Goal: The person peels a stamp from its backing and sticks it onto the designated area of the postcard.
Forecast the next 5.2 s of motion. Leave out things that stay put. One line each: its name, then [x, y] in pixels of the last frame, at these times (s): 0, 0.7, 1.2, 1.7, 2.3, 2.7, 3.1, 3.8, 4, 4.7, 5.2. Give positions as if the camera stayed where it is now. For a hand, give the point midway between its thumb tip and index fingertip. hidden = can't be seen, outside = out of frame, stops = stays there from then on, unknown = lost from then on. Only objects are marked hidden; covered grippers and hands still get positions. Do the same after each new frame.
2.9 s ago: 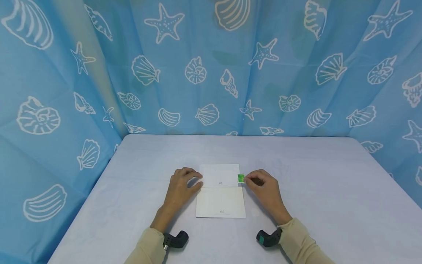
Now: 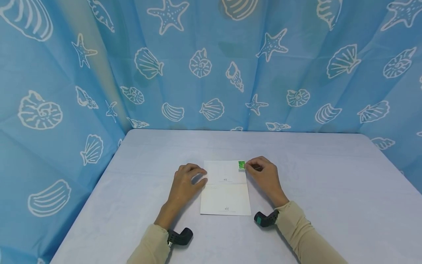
right hand: [248, 164] [247, 163] [246, 165] [245, 164] [242, 165] [241, 169] [242, 166] [242, 164] [241, 166] [244, 166] [246, 164]

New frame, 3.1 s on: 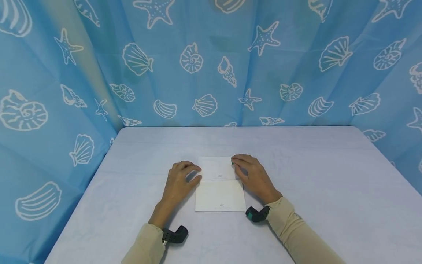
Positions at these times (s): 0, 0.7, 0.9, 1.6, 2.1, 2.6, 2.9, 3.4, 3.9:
right hand: [236, 162] [236, 160] [236, 162] [238, 162] [240, 160] [248, 158] stops

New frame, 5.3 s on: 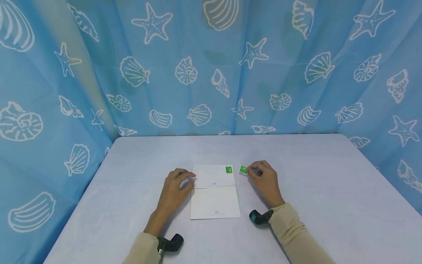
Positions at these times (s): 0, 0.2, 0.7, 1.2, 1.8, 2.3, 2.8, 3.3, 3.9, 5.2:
green postage stamp: [244, 170] [244, 171] [244, 176] [244, 181] [244, 183] [245, 184] [245, 186] [245, 190] [242, 196] [233, 202]
left hand: [198, 177] [198, 178] [199, 180] [200, 182] [200, 183] [201, 185] [203, 187] [207, 191] [210, 194] [229, 207]
right hand: [250, 168] [250, 169] [250, 174] [250, 179] [250, 181] [251, 182] [252, 184] [251, 188] [249, 192] [241, 200]

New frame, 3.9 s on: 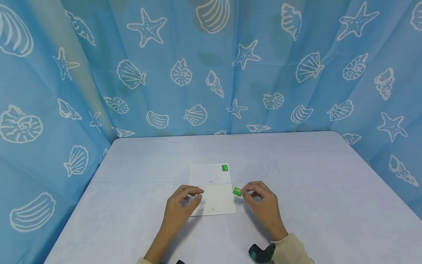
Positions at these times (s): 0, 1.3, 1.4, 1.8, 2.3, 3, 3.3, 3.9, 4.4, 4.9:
green postage stamp: [237, 192] [228, 198] [225, 199] [222, 202] stops
left hand: [206, 191] [224, 203] [226, 204] [224, 202] [222, 202] stops
right hand: [244, 188] [235, 196] [233, 198] [227, 203] [223, 203] [226, 205] [230, 200] [249, 189] [258, 187] [257, 191]

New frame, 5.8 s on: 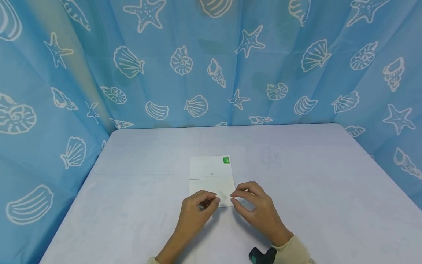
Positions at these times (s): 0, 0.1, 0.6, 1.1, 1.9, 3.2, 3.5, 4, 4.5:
green postage stamp: [222, 197] [222, 197] [222, 199] [222, 202] [224, 201] [229, 196] [230, 196] [230, 195] [232, 193]
left hand: [222, 197] [222, 197] [223, 200] [225, 201] [227, 202] [198, 189] [198, 190] [198, 194] [198, 195]
right hand: [234, 195] [231, 198] [226, 201] [226, 203] [230, 200] [236, 195] [236, 195] [237, 194] [238, 192]

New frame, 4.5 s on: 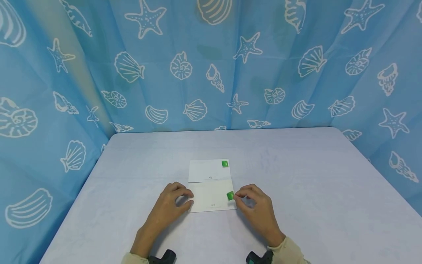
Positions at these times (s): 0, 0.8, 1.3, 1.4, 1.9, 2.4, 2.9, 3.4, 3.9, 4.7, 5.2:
green postage stamp: [231, 196] [231, 192] [231, 191] [231, 191] [230, 189] [231, 188] [230, 187] [230, 186] stops
right hand: [236, 195] [237, 192] [237, 190] [237, 190] [237, 189] [236, 187] [236, 187] [236, 185] stops

